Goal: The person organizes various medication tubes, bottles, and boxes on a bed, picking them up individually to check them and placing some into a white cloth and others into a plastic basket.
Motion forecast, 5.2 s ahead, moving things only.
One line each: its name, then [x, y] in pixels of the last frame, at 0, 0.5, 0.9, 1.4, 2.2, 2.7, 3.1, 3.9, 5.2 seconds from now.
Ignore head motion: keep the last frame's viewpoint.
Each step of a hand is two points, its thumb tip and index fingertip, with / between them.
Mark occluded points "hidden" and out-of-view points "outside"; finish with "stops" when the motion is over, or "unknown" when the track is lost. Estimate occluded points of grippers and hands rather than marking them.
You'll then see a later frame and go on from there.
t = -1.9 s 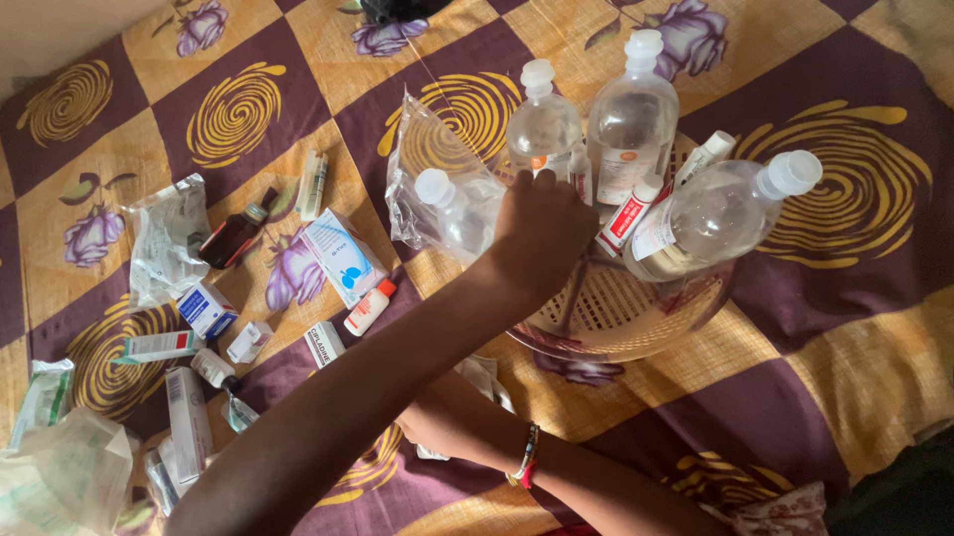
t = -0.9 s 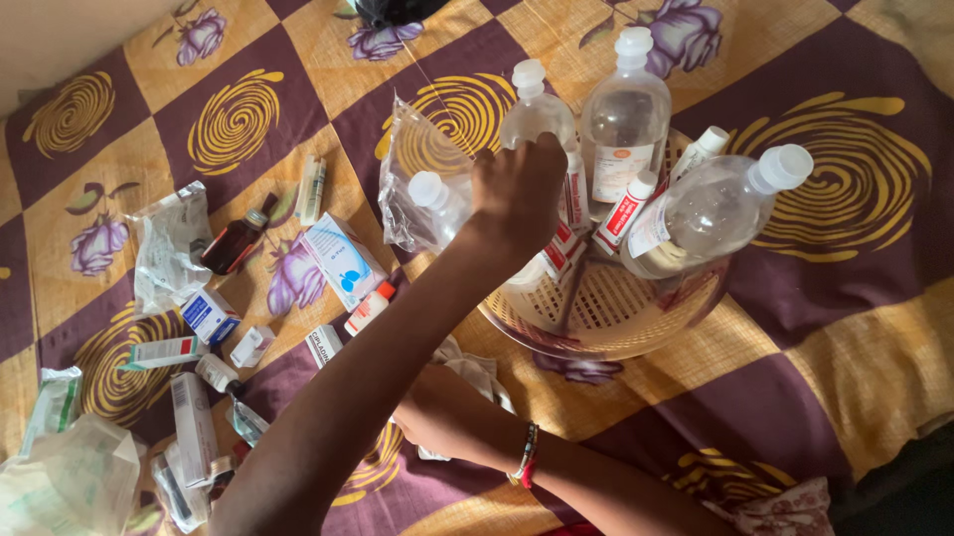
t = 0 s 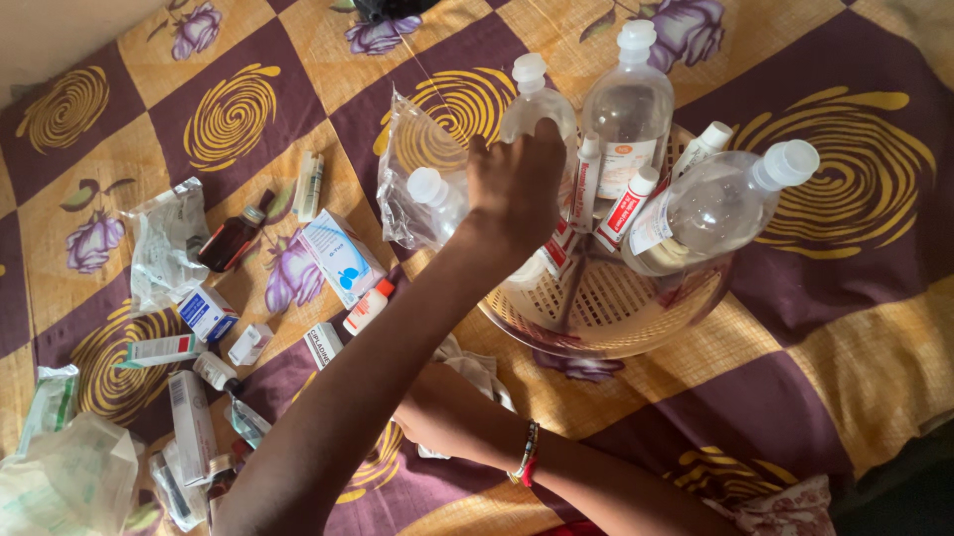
white Cipladine carton: [322, 342] [322, 342] [322, 342] [322, 342] [322, 342] [322, 342] [322, 342] [322, 342] [356, 395]
white cloth: [473, 380] [474, 379] [474, 377] [473, 378] [477, 380] [470, 375] [442, 383] [421, 411] [452, 388]
left hand: [546, 204]/[538, 155] [545, 183]/[544, 144] [543, 189]/[544, 143] [555, 197]/[556, 181] [536, 238]/[545, 222] [434, 231]/[428, 210] [296, 351]/[263, 336] [366, 354]/[301, 329] [381, 398]/[366, 347]
right hand: [393, 409]/[377, 398] [393, 407]/[378, 395] [392, 406]/[376, 394] [390, 402]/[375, 391] [385, 402]/[370, 387] [390, 407]/[378, 397] [397, 405]/[389, 396] [406, 423]/[396, 406] [385, 401]/[370, 376]

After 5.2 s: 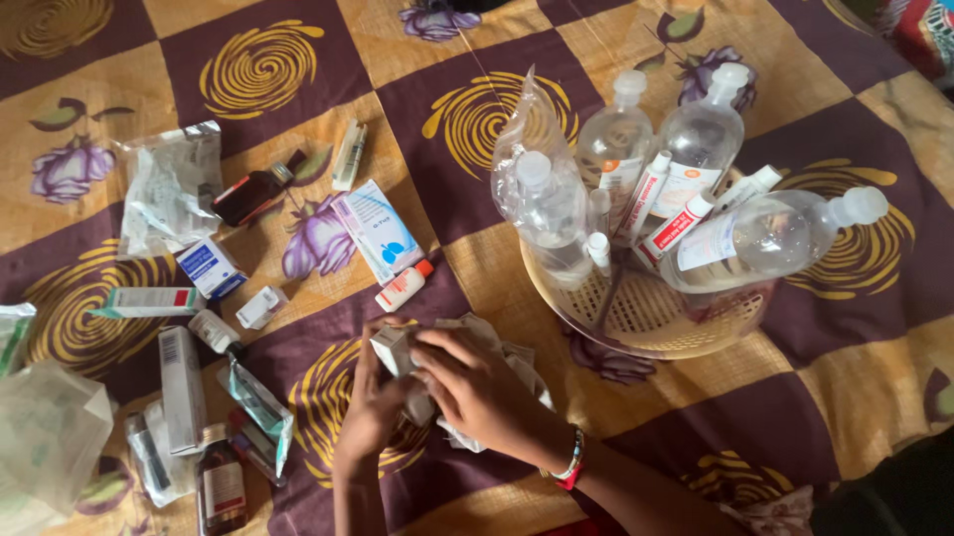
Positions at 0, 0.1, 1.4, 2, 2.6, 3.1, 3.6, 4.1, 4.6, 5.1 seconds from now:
white Cipladine carton: [402, 369] [406, 375] [356, 365] [368, 370] [383, 366] [404, 374] [405, 388] [395, 380] [370, 369] [383, 368]
white cloth: [499, 372] [498, 374] [447, 383] [441, 377] [438, 381] [424, 421] [426, 428] [434, 423] [435, 381] [443, 375]
left hand: [421, 376]/[407, 323] [398, 368]/[404, 320] [307, 343]/[320, 306] [332, 333]/[351, 299] [354, 330]/[370, 299] [386, 329]/[412, 321] [389, 327]/[411, 321] [371, 325]/[396, 319] [337, 333]/[360, 315] [368, 335]/[382, 316]
right hand: [427, 380]/[417, 352] [428, 377]/[416, 348] [400, 407]/[379, 396] [401, 409]/[379, 402] [413, 410]/[370, 402] [408, 370]/[379, 352] [410, 366]/[384, 349] [408, 389]/[385, 382] [395, 428]/[368, 420] [397, 427]/[372, 425]

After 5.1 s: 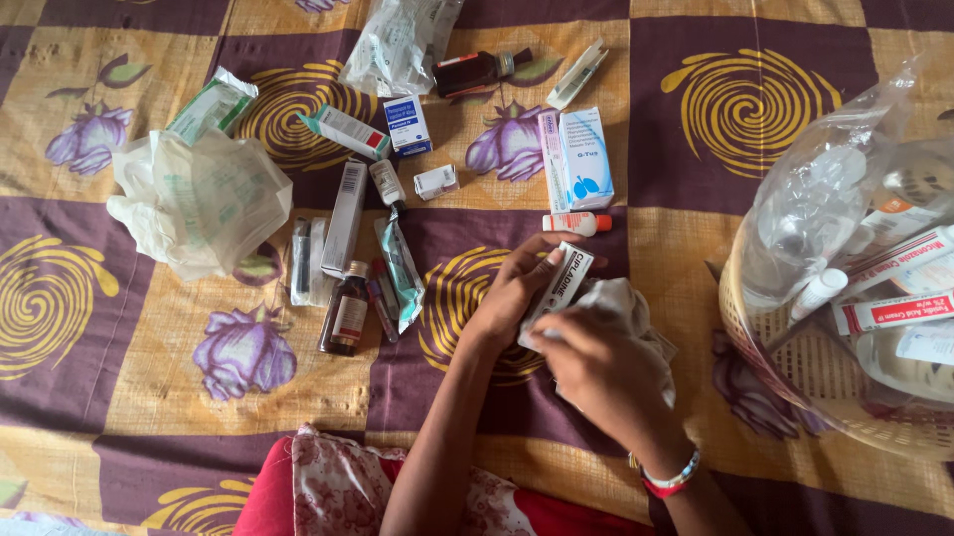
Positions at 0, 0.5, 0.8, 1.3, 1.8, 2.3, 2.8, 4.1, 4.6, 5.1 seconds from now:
white Cipladine carton: [558, 293] [550, 307] [549, 297] [558, 303] [555, 311] [556, 306] [519, 266] [588, 298] [593, 292] [597, 286]
white cloth: [622, 331] [600, 351] [618, 332] [625, 332] [586, 367] [577, 367] [593, 330] [602, 368] [615, 367] [618, 367]
left hand: [558, 256]/[577, 245] [567, 265]/[584, 248] [552, 256]/[568, 245] [564, 274]/[584, 252] [577, 279]/[595, 259] [562, 262]/[587, 257] [495, 234]/[514, 216] [591, 299]/[609, 265] [599, 301]/[615, 267] [598, 304]/[616, 266]
right hand: [551, 352]/[532, 338] [571, 325]/[554, 298] [550, 339]/[533, 328] [542, 349]/[532, 336] [594, 318]/[584, 286] [584, 316]/[570, 289] [545, 333]/[535, 309] [641, 309]/[631, 285] [637, 312]/[620, 287] [652, 293]/[648, 266]

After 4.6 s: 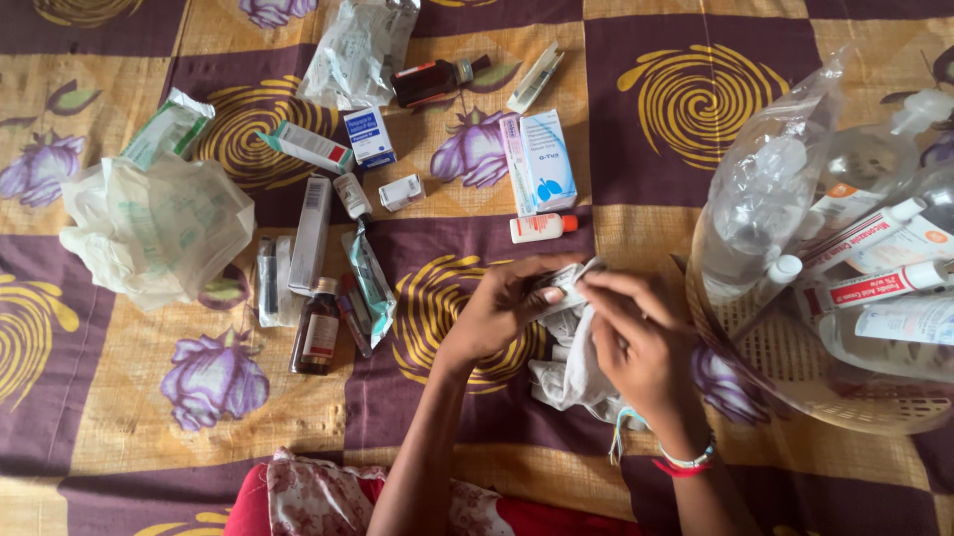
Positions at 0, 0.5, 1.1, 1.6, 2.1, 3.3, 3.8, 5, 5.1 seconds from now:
white Cipladine carton: [560, 290] [564, 284] [536, 274] [539, 277] [548, 273] [611, 303] [696, 299] [621, 235] [621, 235]
white Cipladine ointment tube: hidden hidden hidden hidden hidden hidden [547, 270] [559, 283] [556, 288]
left hand: [566, 299]/[580, 264] [565, 302]/[581, 263] [574, 315]/[601, 267] [587, 316]/[604, 277] [533, 271]/[524, 224] [555, 294]/[580, 288] [527, 272]/[531, 258] [547, 277]/[581, 276] [553, 280]/[580, 280]
right hand: [602, 308]/[584, 284] [617, 288]/[611, 261] [611, 305]/[615, 263] [613, 309]/[614, 265] [569, 318]/[587, 268] [605, 325]/[667, 307] [694, 319]/[776, 348] [566, 319]/[563, 283] [568, 316]/[561, 287]

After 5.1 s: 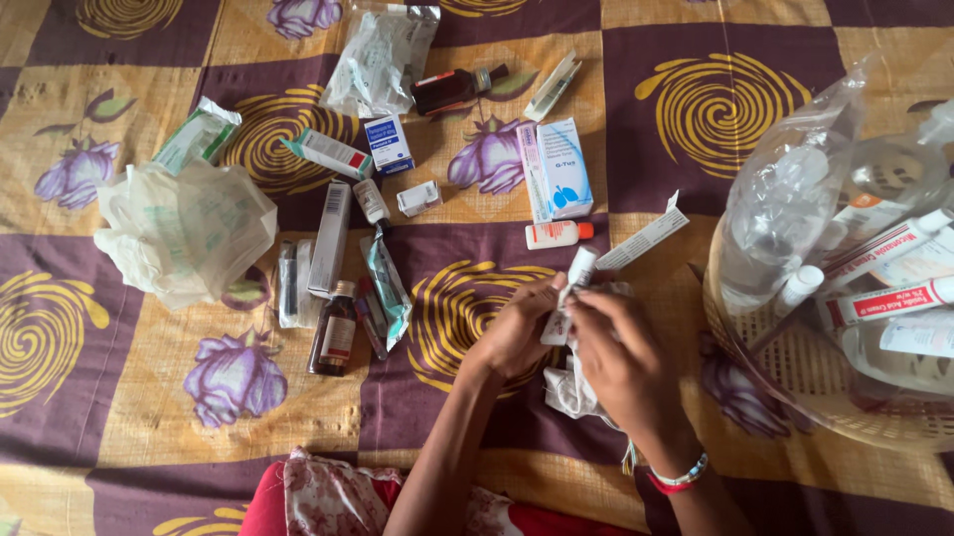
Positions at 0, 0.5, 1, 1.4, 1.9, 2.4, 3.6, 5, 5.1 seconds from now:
white Cipladine ointment tube: [569, 295] [580, 316] [576, 319] [581, 311] [574, 304] [563, 293] [549, 282] stops
white cloth: [578, 380] [586, 374] [582, 374] [586, 374] [571, 376] [571, 368] [593, 340] stops
left hand: [567, 287]/[594, 287] [573, 303]/[594, 328] [573, 306]/[596, 312] [575, 302]/[583, 320] [574, 296]/[584, 311] [558, 288]/[574, 299] [540, 278]/[563, 286] [540, 264]/[569, 279] [539, 264]/[574, 277]
right hand: [582, 324]/[574, 294] [622, 305]/[620, 279] [601, 313]/[619, 290] [599, 307]/[608, 279] [598, 312]/[588, 288] [575, 328]/[560, 308] [554, 360]/[532, 339] stops

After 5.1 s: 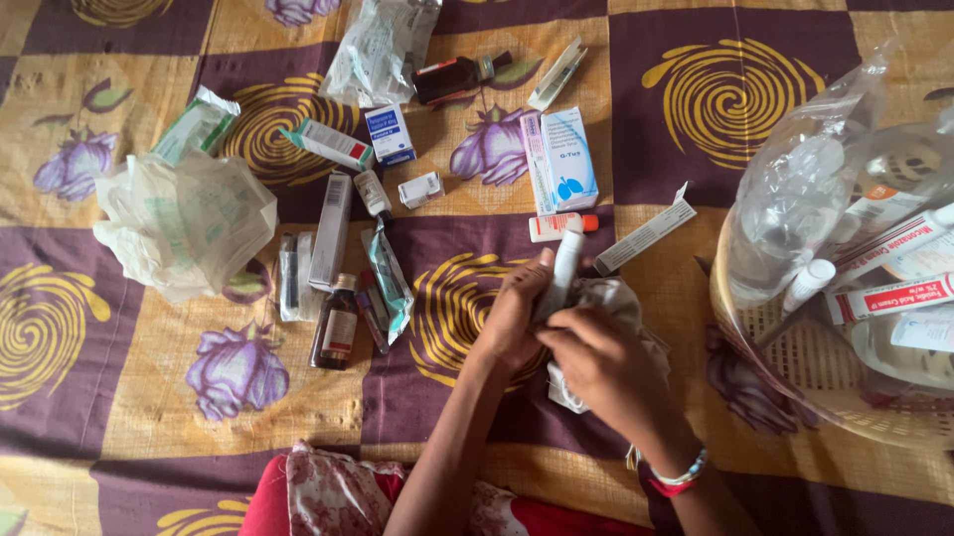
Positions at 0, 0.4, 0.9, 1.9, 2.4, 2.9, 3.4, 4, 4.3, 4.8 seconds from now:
white Cipladine ointment tube: [560, 274] [585, 309] [568, 287] [579, 320] [582, 313] [581, 313] [582, 311] [566, 308] stops
white cloth: [608, 328] [596, 369] [587, 366] [596, 370] [597, 366] [597, 367] [596, 367] [585, 370] stops
left hand: [548, 255]/[584, 268] [587, 278]/[607, 296] [560, 259]/[589, 270] [588, 283]/[605, 304] [591, 292]/[588, 312] [591, 286]/[592, 314] [593, 285]/[587, 311] [575, 269]/[590, 298] [574, 264]/[589, 298] [565, 256]/[591, 296]
right hand: [561, 350]/[543, 330] [625, 291]/[621, 269] [572, 336]/[565, 320] [614, 290]/[613, 270] [619, 294]/[616, 276] [628, 295]/[620, 278] [622, 291]/[613, 279] [601, 318]/[583, 295] [594, 307]/[589, 288] [593, 303]/[594, 287]

